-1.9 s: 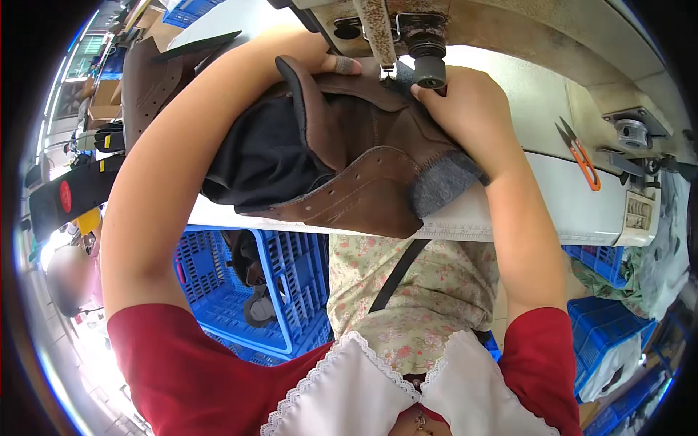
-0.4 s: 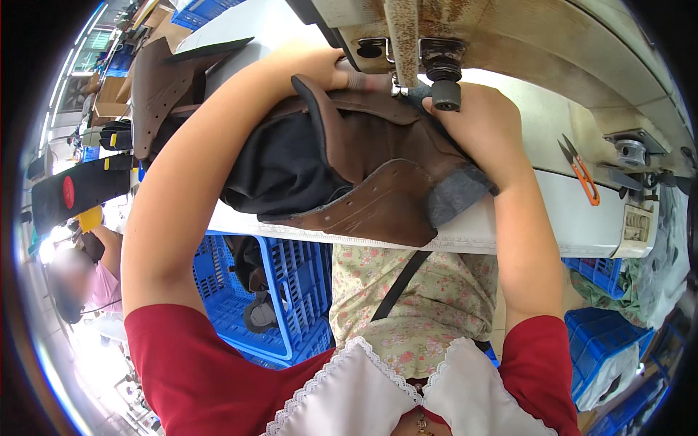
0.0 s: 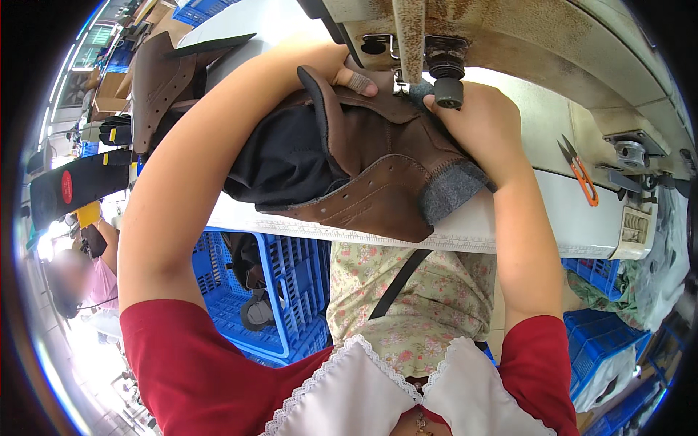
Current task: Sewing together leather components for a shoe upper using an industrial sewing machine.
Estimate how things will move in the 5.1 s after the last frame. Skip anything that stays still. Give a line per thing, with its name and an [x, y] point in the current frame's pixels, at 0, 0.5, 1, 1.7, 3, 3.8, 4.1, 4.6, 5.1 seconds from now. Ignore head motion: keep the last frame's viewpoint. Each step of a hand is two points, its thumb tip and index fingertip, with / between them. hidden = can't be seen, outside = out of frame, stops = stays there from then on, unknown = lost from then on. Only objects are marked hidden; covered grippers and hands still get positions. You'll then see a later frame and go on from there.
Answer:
brown leather shoe upper: [360, 153] [353, 140] [344, 125] [333, 114] [328, 95] [329, 81] [332, 80] [327, 84] [327, 83]
left hand: [367, 98]/[355, 73] [372, 91]/[361, 61] [361, 43]/[363, 28] [259, 33]/[255, 31] [363, 170]/[383, 149] [350, 156]/[367, 140] stops
right hand: [431, 101]/[452, 108] [428, 101]/[447, 110] [434, 105]/[446, 109] [425, 104]/[440, 109] [424, 98]/[449, 112] [419, 97]/[442, 113] [420, 97]/[438, 110] stops

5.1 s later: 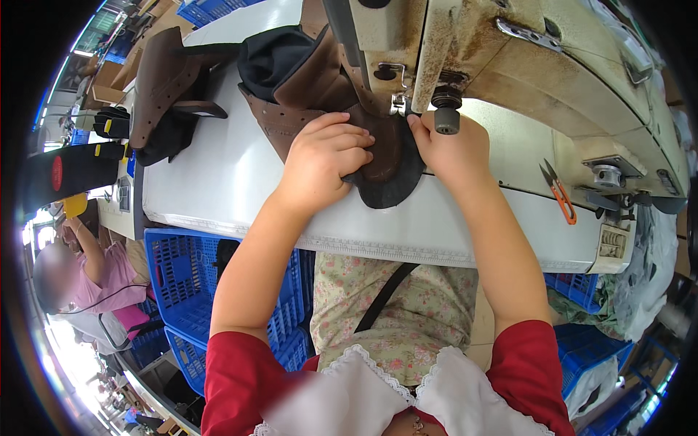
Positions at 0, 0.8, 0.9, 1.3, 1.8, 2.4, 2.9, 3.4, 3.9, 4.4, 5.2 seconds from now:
brown leather shoe upper: [329, 98] [339, 93] [328, 96] [325, 95] [328, 97] [332, 99] [323, 111] [301, 97] [325, 106] [273, 145] [273, 159]
orange thread snips: [560, 193] [560, 193] [560, 193] [560, 193] [560, 193] [556, 190] [528, 212] [355, 124] [454, 213] [382, 172] [354, 173]
gray sewing machine handwheel: hidden [677, 187] [667, 172] [673, 177] [674, 176] [685, 200] [685, 200] [685, 200] hidden hidden hidden
right hand: [413, 119]/[428, 133] [688, 186]/[682, 179] [680, 163]/[671, 161] [682, 182]/[676, 171] [662, 193]/[655, 186] [561, 205]/[568, 188] [513, 211]/[516, 198] [309, 122]/[427, 46] [410, 184]/[427, 148] [382, 190]/[386, 158] [355, 182]/[370, 177]

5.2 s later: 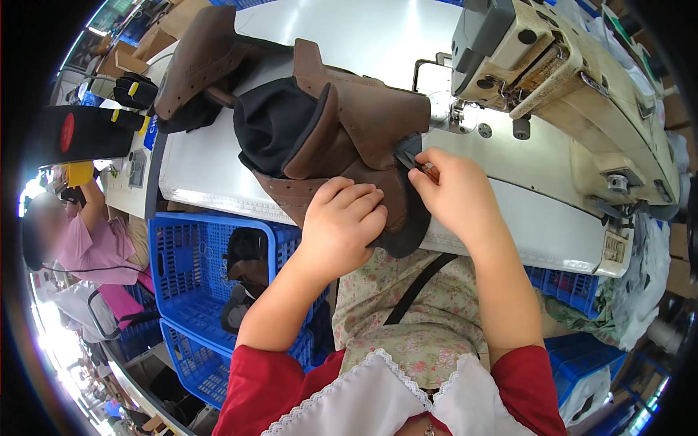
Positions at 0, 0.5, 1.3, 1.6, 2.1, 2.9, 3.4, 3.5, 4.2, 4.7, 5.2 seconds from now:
brown leather shoe upper: [336, 142] [336, 143] [338, 146] [338, 147] [329, 145] [311, 140] [296, 139] [296, 139] [297, 138] [296, 172] [259, 366]
orange thread snips: [417, 166] [422, 162] [439, 157] [437, 157] [431, 159] [444, 154] [442, 149] [442, 148] [439, 141] [480, 207] hidden
right hand: [415, 174]/[426, 172] [418, 171]/[424, 163] [440, 167]/[440, 148] [438, 167]/[437, 148] [431, 170]/[431, 151] [448, 167]/[455, 154] [416, 164]/[424, 159] [411, 164]/[419, 158] [424, 140]/[425, 132] [463, 217]/[465, 199] [377, 235]/[365, 224]

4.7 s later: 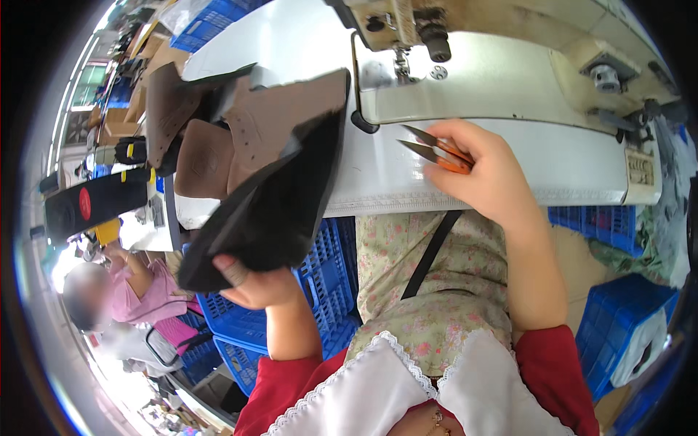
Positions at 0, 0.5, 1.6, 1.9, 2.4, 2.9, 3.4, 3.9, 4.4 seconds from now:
brown leather shoe upper: [264, 174] [281, 368] [260, 288] stops
brown leather shoe upper: [180, 109] [180, 109] [165, 109] [134, 122] [218, 209] [297, 222] [324, 211] [330, 247] [340, 230]
orange thread snips: [438, 150] hidden [452, 169] [451, 172] [577, 151] [635, 165] stops
left hand: [212, 265]/[205, 232] [253, 358]/[248, 351] [153, 143]/[138, 126] [126, 180]/[125, 165] [164, 235]/[166, 214] [222, 243]/[220, 193] [255, 219]/[255, 166] [278, 228]/[338, 174] [323, 198]/[340, 153]
right hand: [428, 168]/[426, 148] [361, 210]/[348, 202] [464, 169]/[442, 151] [463, 170]/[440, 150] [574, 160]/[574, 136] [625, 161]/[627, 143] [411, 169]/[412, 132] [396, 209]/[396, 188] [435, 81]/[436, 63]

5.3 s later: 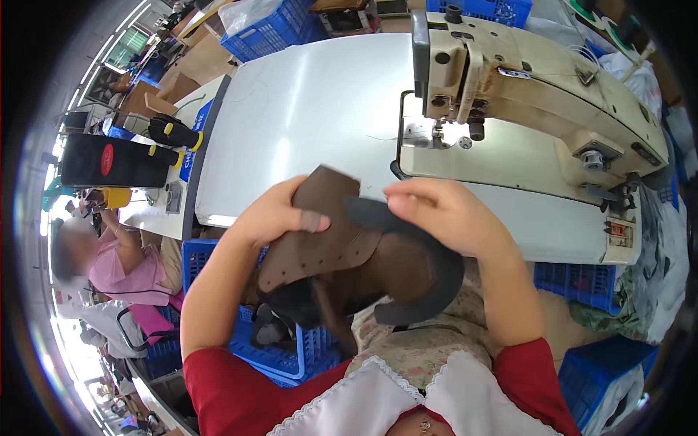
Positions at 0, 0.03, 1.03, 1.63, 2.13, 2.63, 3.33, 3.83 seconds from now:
brown leather shoe upper: [349, 256] [355, 251] [396, 205] [404, 210] [413, 212] [414, 211] [408, 204] [408, 201]
left hand: [331, 222]/[336, 190] [340, 215]/[342, 185] [409, 158]/[395, 147] [418, 157]/[395, 150] [417, 160]/[394, 151] [416, 158]/[391, 149] [414, 145]/[393, 138] [417, 142]/[401, 138]
right hand: [388, 198]/[385, 188] [396, 215]/[393, 203] [447, 169]/[452, 156] [463, 172]/[460, 163] [456, 170]/[457, 161] [453, 171]/[457, 165] [455, 155]/[461, 153] [455, 154]/[466, 154]

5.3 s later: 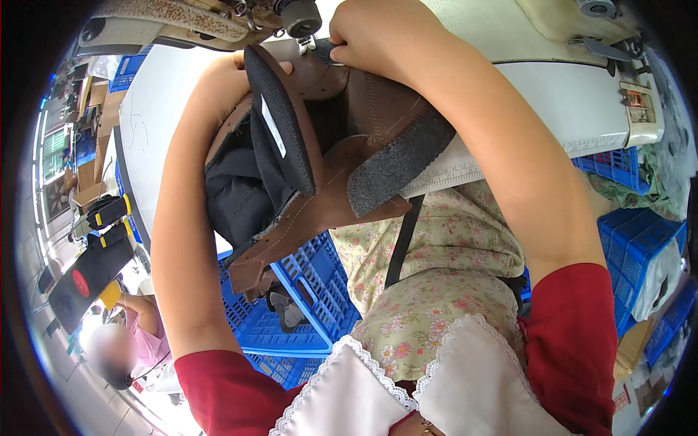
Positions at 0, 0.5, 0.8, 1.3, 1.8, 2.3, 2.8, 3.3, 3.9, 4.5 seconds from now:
brown leather shoe upper: [322, 147] [320, 147] [316, 152] [316, 150] [317, 144] [313, 137] [305, 124] [294, 124] [287, 115] [239, 123]
left hand: [288, 70]/[277, 68] [294, 68]/[281, 68] [286, 63]/[267, 72] [287, 113]/[263, 86] [286, 104]/[251, 77] [289, 95]/[258, 74] [280, 86]/[265, 55] [265, 77]/[264, 48] [250, 58]/[243, 48] [340, 196]/[358, 129]
right hand: [349, 51]/[366, 43] [347, 54]/[364, 45] [345, 59]/[363, 50] [342, 54]/[350, 49] [351, 51]/[353, 50] [345, 42]/[350, 39] [341, 41]/[344, 36] [345, 48]/[345, 39] [344, 55]/[343, 45] [415, 66]/[354, 55]

